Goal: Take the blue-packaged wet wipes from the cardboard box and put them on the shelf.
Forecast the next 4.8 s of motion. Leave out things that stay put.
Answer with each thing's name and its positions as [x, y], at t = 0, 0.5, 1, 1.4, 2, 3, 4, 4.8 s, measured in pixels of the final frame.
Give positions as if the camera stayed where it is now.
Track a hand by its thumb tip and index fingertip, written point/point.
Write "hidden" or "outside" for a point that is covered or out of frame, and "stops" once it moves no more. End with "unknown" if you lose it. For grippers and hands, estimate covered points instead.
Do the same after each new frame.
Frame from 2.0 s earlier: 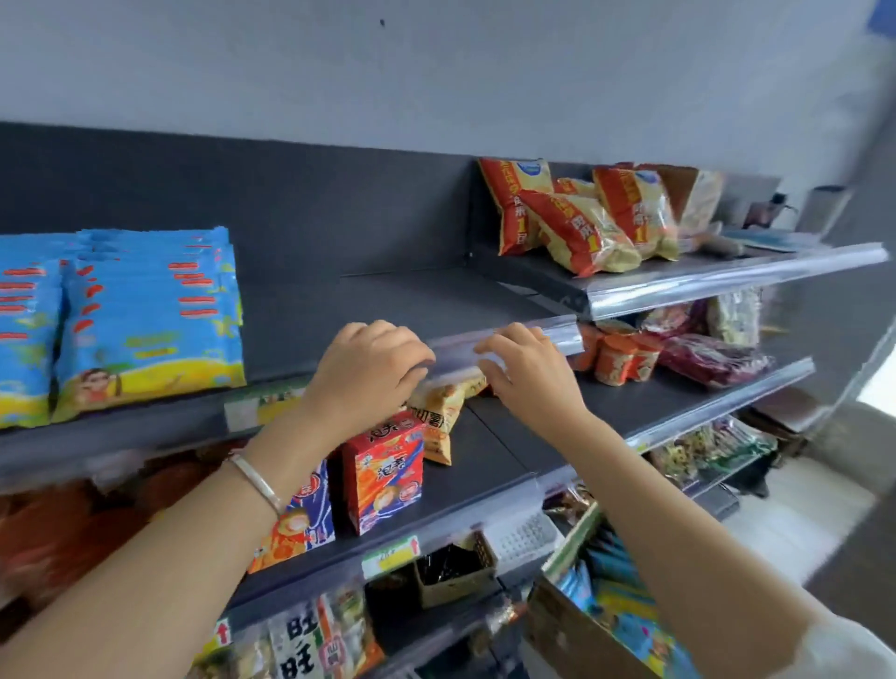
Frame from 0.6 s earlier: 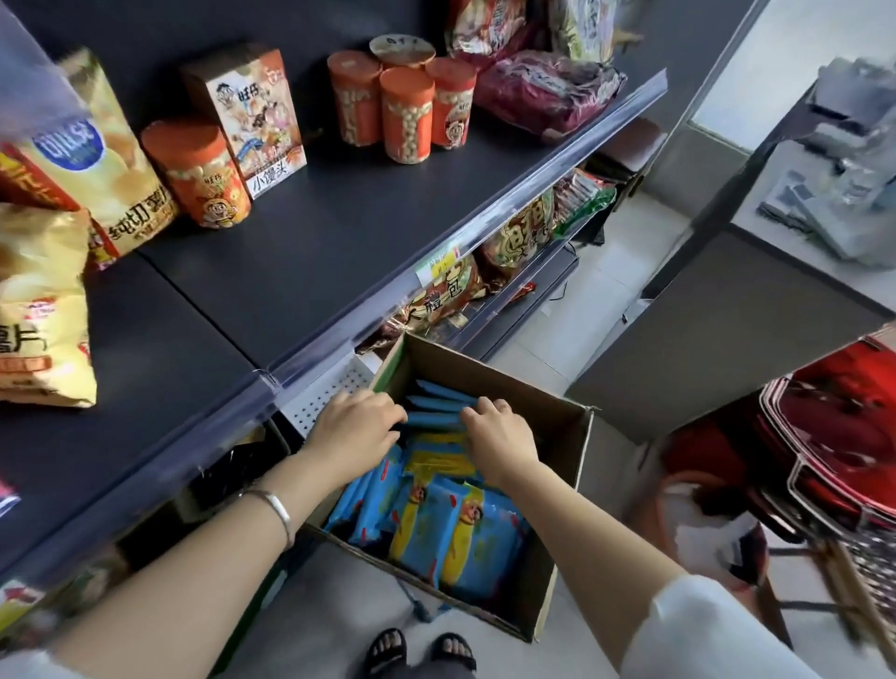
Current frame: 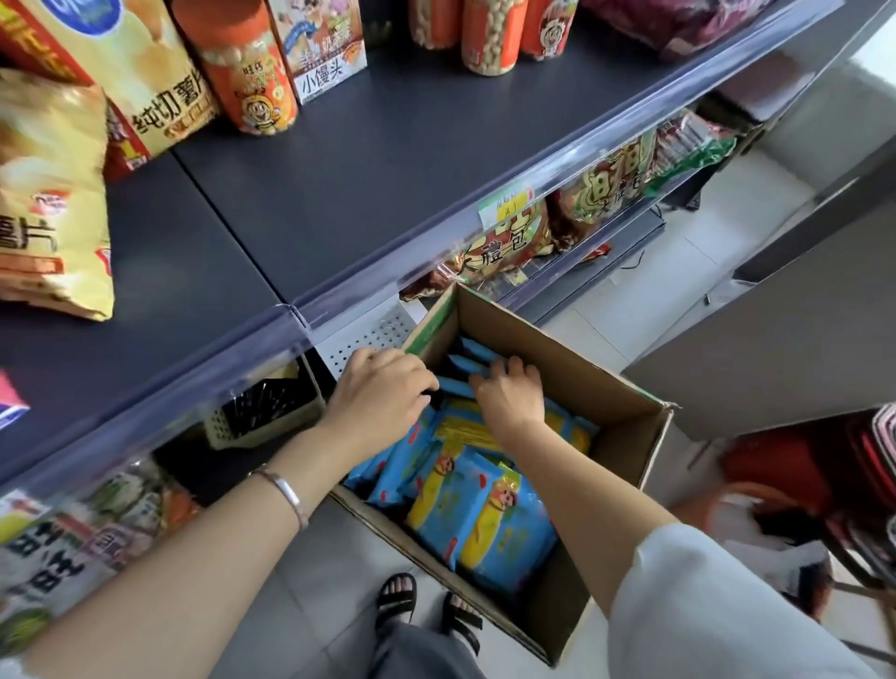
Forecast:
blue and yellow wet wipes pack: [451, 386] [482, 385] [484, 382] [445, 363] [447, 351] hidden hidden hidden
blue and yellow wet wipes pack: [466, 365] [480, 344] [565, 339] [556, 349] [562, 314] hidden hidden hidden
left hand: [432, 384]/[444, 376] [457, 372]/[481, 324] [454, 363]/[451, 339] [425, 341]/[405, 329] [415, 319]/[397, 308] unknown
right hand: [487, 387]/[481, 376] [502, 385]/[486, 358] [581, 342]/[554, 331] [594, 352]/[579, 265] [611, 296]/[589, 270] unknown

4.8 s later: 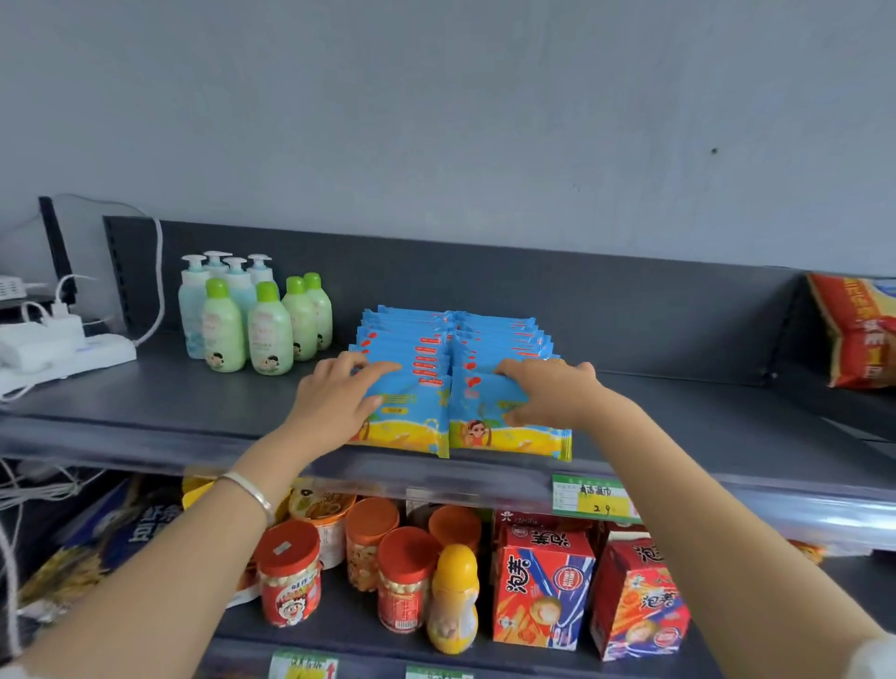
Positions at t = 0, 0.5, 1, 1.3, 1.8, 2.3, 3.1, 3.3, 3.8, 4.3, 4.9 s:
left hand: [380, 388]/[393, 357] [397, 408]/[399, 348] [401, 417]/[403, 356] [425, 412]/[430, 377] [642, 503]/[640, 490] outside outside outside outside outside outside
right hand: [504, 410]/[495, 371] [491, 424]/[491, 360] [492, 427]/[491, 361] [507, 410]/[514, 364] [700, 515]/[695, 485] outside outside outside outside outside outside

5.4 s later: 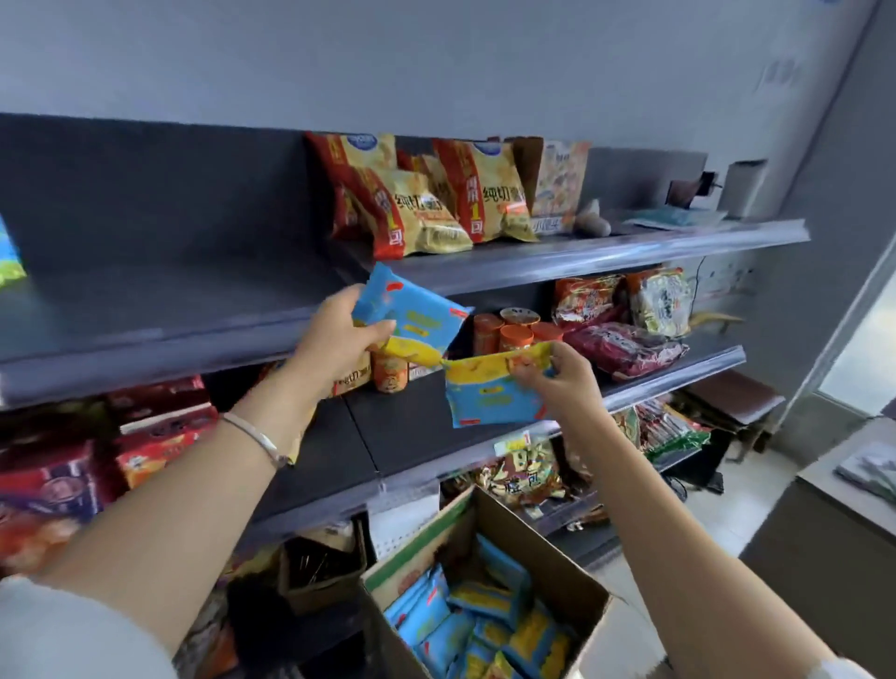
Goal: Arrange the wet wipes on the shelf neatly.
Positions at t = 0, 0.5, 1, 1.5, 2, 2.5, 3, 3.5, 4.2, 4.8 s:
blue and yellow wet wipes pack: [410, 315] [131, 175] [102, 202] [152, 232] [153, 230] [121, 227] [166, 233] [174, 242] stops
blue and yellow wet wipes pack: [493, 388] [294, 237] [172, 201] [216, 207] [231, 203] [187, 210] [238, 221] [238, 233] [242, 226] [242, 226]
left hand: [394, 318]/[391, 291] [114, 176]/[91, 143] [92, 206]/[80, 190] [134, 240]/[105, 191] [132, 226]/[105, 194] [183, 209]/[180, 203] [164, 219]/[162, 197] [162, 228]/[166, 198] [240, 216]/[243, 208] [422, 368]/[424, 356]
right hand: [512, 370]/[528, 373] [320, 210]/[338, 215] [189, 181]/[199, 172] [222, 191]/[230, 178] [214, 186]/[206, 176] [178, 186]/[173, 149] [243, 220]/[238, 207] [253, 237]/[243, 208] [260, 225]/[266, 211] [482, 376]/[486, 362]

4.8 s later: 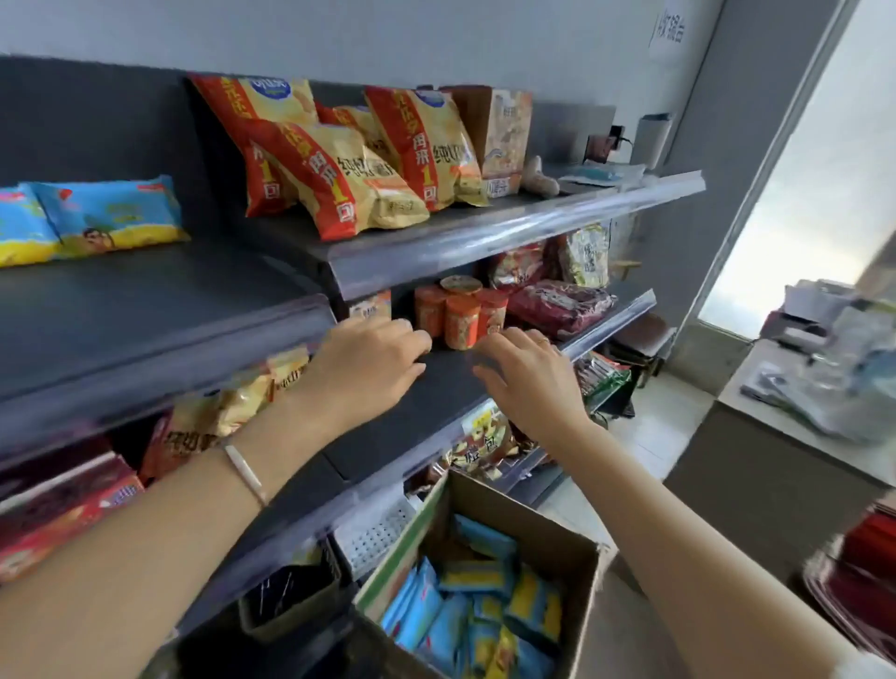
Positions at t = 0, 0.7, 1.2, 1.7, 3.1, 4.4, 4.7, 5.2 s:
blue and yellow wet wipes pack: [476, 577] [476, 577] [476, 577] [482, 583] [434, 552] [254, 251] outside outside
blue and yellow wet wipes pack: [518, 658] [518, 658] [518, 658] [518, 658] [500, 624] [430, 296] [192, 192] [117, 212]
left hand: [413, 374]/[413, 359] [477, 546]/[475, 534] [450, 567]/[452, 555] [465, 566]/[463, 558] [427, 544]/[418, 535] [225, 271]/[191, 219] outside outside
right hand: [479, 371]/[480, 354] [520, 576]/[509, 558] [498, 571]/[487, 572] [490, 564]/[487, 559] [495, 606]/[489, 562] [433, 285]/[443, 265] [211, 180]/[211, 135] [121, 200]/[96, 171]

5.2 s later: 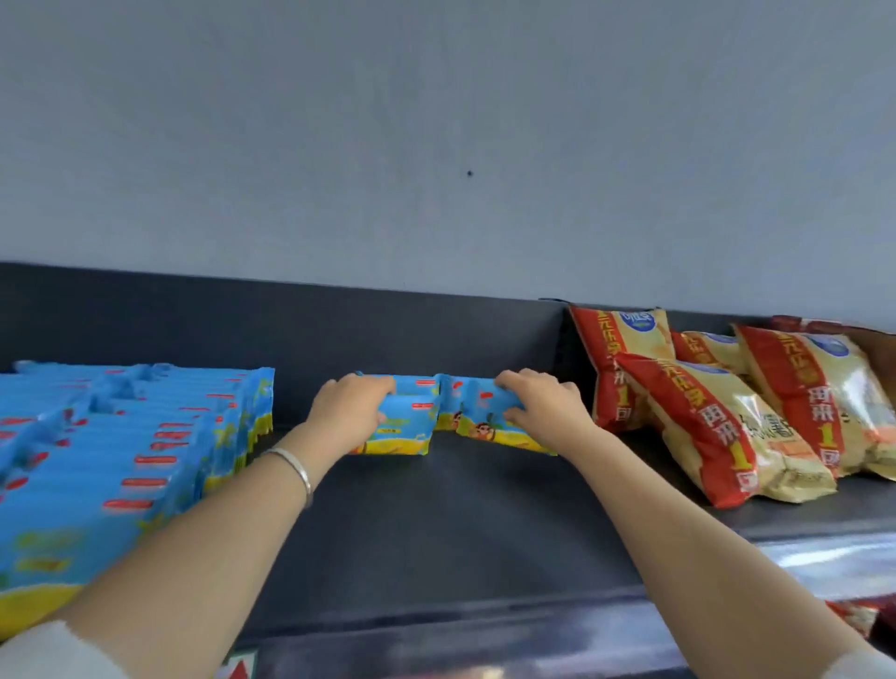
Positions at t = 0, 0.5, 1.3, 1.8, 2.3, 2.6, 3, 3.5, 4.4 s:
blue and yellow wet wipes pack: [393, 424] [404, 404] [413, 403] stops
blue and yellow wet wipes pack: [501, 414] [482, 409] [479, 406] [488, 403] stops
left hand: [382, 406]/[388, 390] [399, 388]/[406, 362] [415, 396]/[425, 367] [529, 427]/[531, 405] outside outside outside outside outside
right hand: [508, 406]/[496, 378] [476, 397]/[465, 371] [486, 404]/[486, 371] [596, 432]/[593, 397] outside outside outside outside outside

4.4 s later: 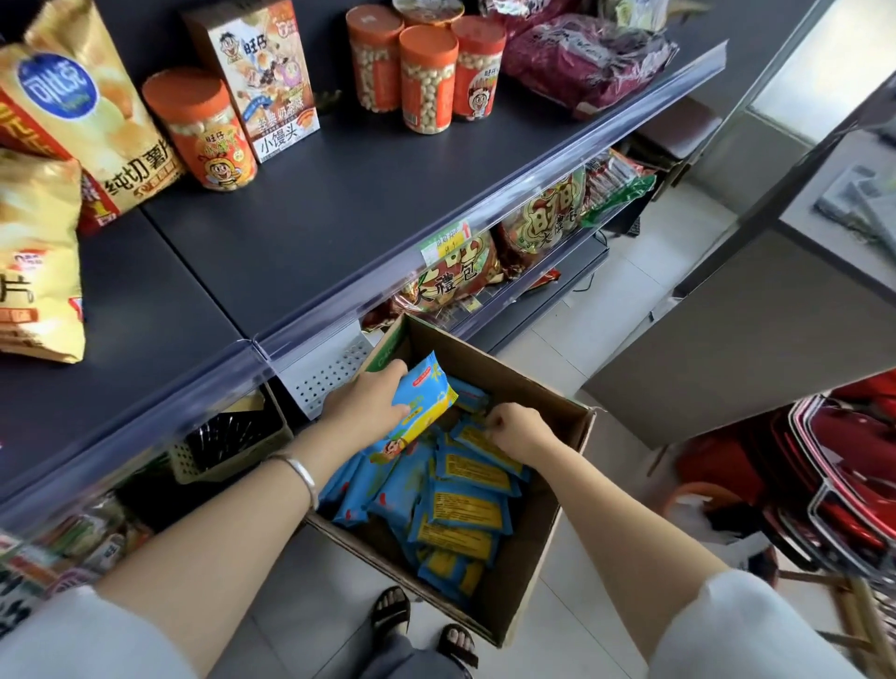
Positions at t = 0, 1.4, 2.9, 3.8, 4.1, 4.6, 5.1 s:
blue and yellow wet wipes pack: [413, 406] [398, 290] outside hidden hidden hidden hidden
blue and yellow wet wipes pack: [487, 444] [500, 341] outside outside outside stops
left hand: [406, 399]/[397, 384] [389, 283]/[378, 256] unknown
right hand: [486, 431]/[486, 423] [497, 321]/[505, 306] outside unknown

